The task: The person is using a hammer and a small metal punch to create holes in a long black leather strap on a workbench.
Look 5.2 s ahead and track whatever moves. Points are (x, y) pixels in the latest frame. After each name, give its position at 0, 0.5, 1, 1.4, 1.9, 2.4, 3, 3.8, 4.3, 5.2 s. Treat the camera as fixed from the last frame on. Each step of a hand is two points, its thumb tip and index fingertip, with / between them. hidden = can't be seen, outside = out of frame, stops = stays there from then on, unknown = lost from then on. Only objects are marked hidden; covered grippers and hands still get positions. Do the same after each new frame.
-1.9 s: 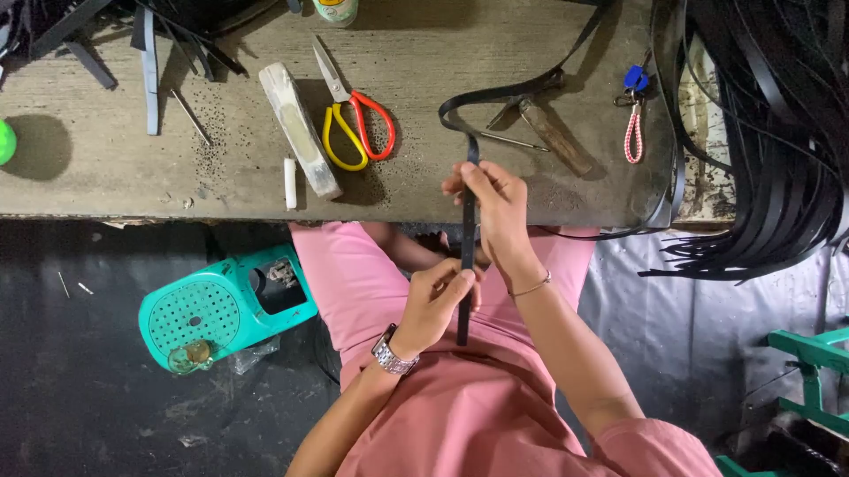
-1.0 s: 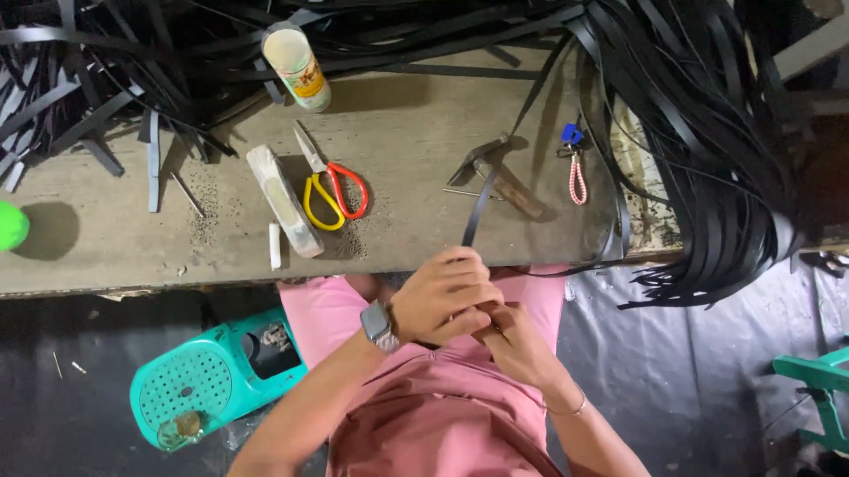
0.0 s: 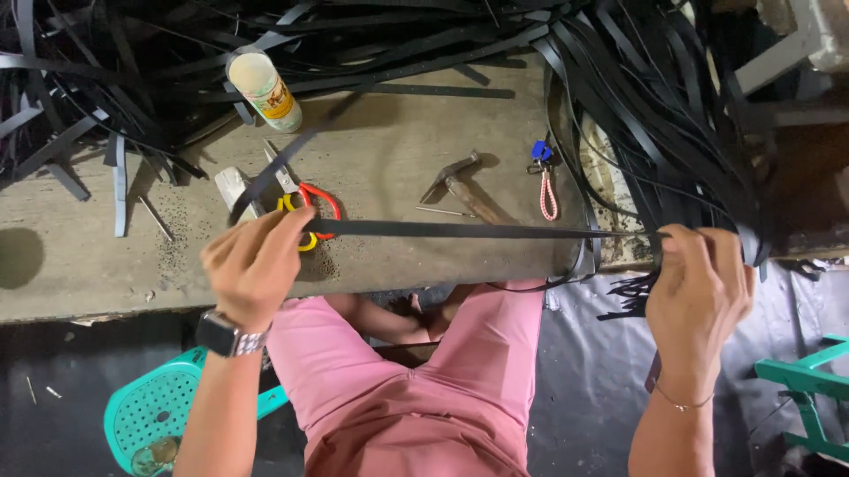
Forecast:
long black leather strap: (385, 228) (269, 230) hidden hidden hidden hidden hidden hidden hidden hidden
long black leather strap: (570, 166) (570, 166) (570, 166) (570, 166) (570, 166) (575, 178) (554, 207) (403, 126) (378, 126) (371, 126)
left hand: (294, 208)/(307, 216) (174, 251)/(174, 230) outside (462, 207)/(466, 203) (498, 259)/(501, 258) (500, 260)/(500, 262) (495, 298)/(493, 312) (420, 309)/(430, 321) (401, 290)/(416, 300) (403, 289)/(421, 303)
right hand: (681, 241)/(663, 233) (678, 154)/(664, 203) unknown

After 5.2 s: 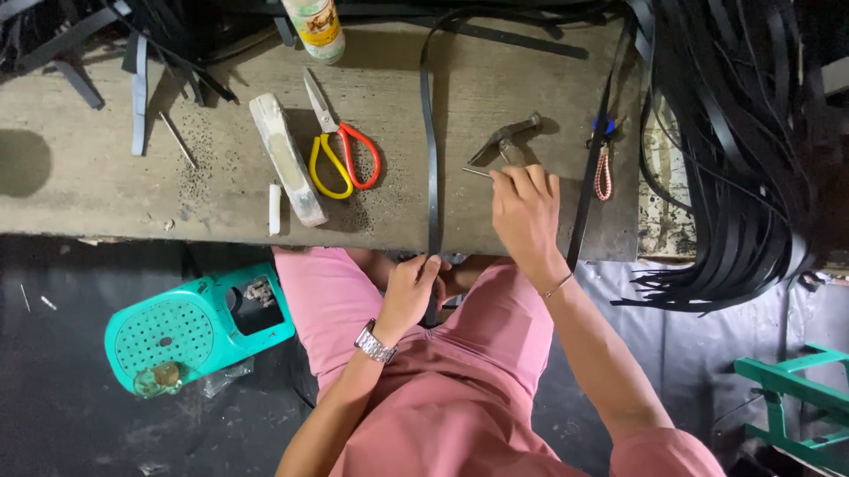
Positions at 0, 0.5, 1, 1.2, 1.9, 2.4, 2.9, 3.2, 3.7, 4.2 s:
long black leather strap: (424, 77) (425, 79) (421, 93) (430, 96) (435, 83) (425, 87) (429, 90) (431, 91) stops
small metal punch: (488, 175) (453, 194) (393, 263) (384, 248) (399, 194) (397, 198) (414, 194) (419, 195) (421, 195) (430, 205)
left hand: (437, 259)/(452, 275) (429, 258)/(437, 267) (394, 261)/(403, 264) (378, 244)/(382, 233) (396, 188)/(401, 182) (393, 191)/(398, 185) (412, 187)/(419, 185) (416, 188)/(422, 186) (421, 188)/(425, 186) (433, 205)/(436, 206)
right hand: (499, 180)/(493, 175) (468, 212)/(462, 203) (418, 261)/(421, 237) (433, 244)/(430, 208) (425, 249)/(434, 174) (418, 256)/(432, 179) (418, 241)/(434, 168) stops

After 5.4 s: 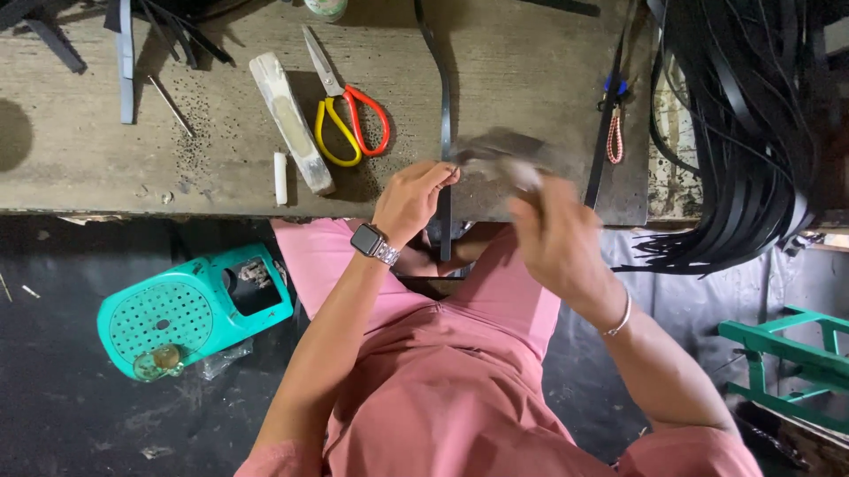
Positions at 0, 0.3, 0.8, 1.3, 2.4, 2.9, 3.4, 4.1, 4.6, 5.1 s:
small metal punch: (452, 172) (453, 173) (450, 165) (433, 154) (451, 162) (453, 166) (452, 159) (427, 144) (437, 151) (442, 153)
hammer with wooden handle: (523, 176) (540, 148) (542, 132) (542, 132) (545, 133) (558, 158) (552, 121) stops
left hand: (444, 175)/(453, 181) (446, 176)/(455, 181) (447, 171)/(452, 175) (435, 150)/(440, 159) (443, 164)/(456, 168) (443, 168)/(454, 174) (448, 167)/(455, 170) (427, 139)/(434, 151) (438, 149)/(445, 159) (445, 154)/(447, 162)
right hand: (535, 217)/(548, 206) (528, 163)/(541, 147) (443, 197)/(448, 158) (440, 204)/(448, 159) (538, 148)/(554, 144) (538, 185)/(549, 193) (541, 135)/(559, 120) (442, 193)/(448, 151) (443, 196)/(451, 157) (441, 197)/(452, 160)

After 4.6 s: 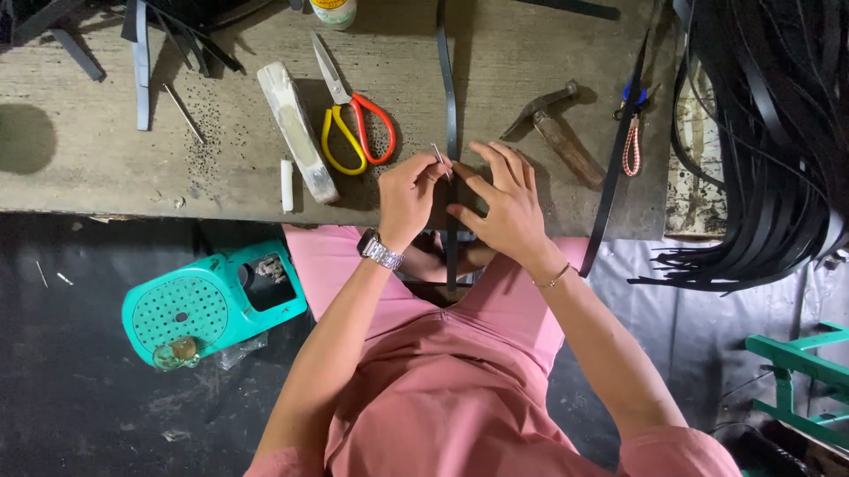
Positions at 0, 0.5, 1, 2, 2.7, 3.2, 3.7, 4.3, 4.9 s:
small metal punch: (442, 162) (446, 164) (456, 172) (458, 174) (417, 146) (438, 160) (440, 161) (451, 169) (455, 173)
hammer with wooden handle: (561, 138) (561, 138) (554, 134) (552, 158) (548, 150) (548, 150) (548, 150) (542, 148) (503, 180)
left hand: (442, 160)/(449, 170) (449, 164)/(452, 173) (448, 175)/(459, 179) (452, 175)/(456, 182) (416, 144)/(426, 153) (440, 159)/(444, 169) (441, 163)/(445, 171) (444, 173)/(452, 175) (444, 176)/(454, 183)
right hand: (447, 207)/(456, 168) (445, 208)/(458, 171) (553, 150)/(569, 125) (536, 170)/(554, 145) (449, 206)/(462, 171) (448, 213)/(467, 185) (449, 215)/(468, 186) (531, 168)/(550, 160) (503, 206)/(521, 193)

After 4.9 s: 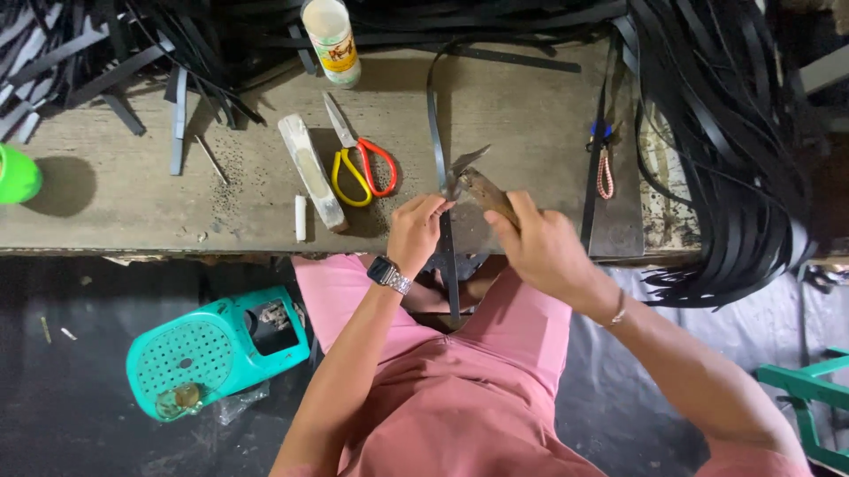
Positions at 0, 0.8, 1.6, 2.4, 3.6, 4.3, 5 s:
small metal punch: (448, 200) (418, 176) (432, 185) (433, 188) (445, 197) (444, 192) (420, 187)
hammer with wooden handle: (490, 197) (519, 168) (519, 168) (519, 168) (487, 191) (532, 168) (532, 168)
left hand: (438, 203)/(447, 208) (424, 184)/(431, 187) (433, 188)/(440, 187) (435, 190)/(441, 191) (438, 203)/(448, 204) (440, 199)/(446, 204) (422, 184)/(427, 190)
right hand: (491, 219)/(507, 209) (445, 226)/(452, 198) (449, 236)/(457, 210) (450, 237)/(459, 213) (493, 217)/(517, 218) (451, 219)/(455, 199) (439, 238)/(446, 201)

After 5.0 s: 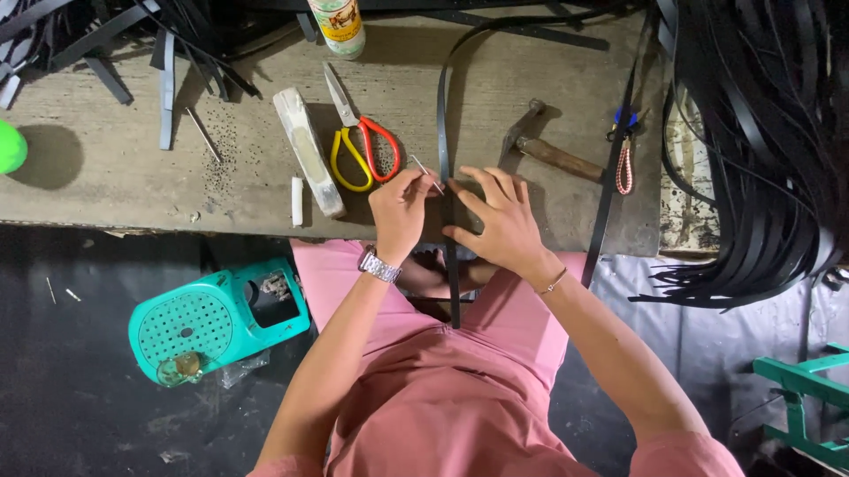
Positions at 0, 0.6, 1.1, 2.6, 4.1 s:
small metal punch: (427, 175) (435, 175) (443, 178) (432, 167) (445, 183)
hammer with wooden handle: (549, 154) (549, 154) (540, 146) (546, 155) (532, 152)
left hand: (430, 172)/(434, 179) (438, 177)/(442, 182) (445, 183)/(446, 185) (433, 168)/(437, 174) (439, 187)/(446, 191)
right hand: (445, 230)/(454, 191) (444, 231)/(456, 195) (536, 163)/(559, 159) (443, 211)/(450, 180) (524, 170)/(544, 159)

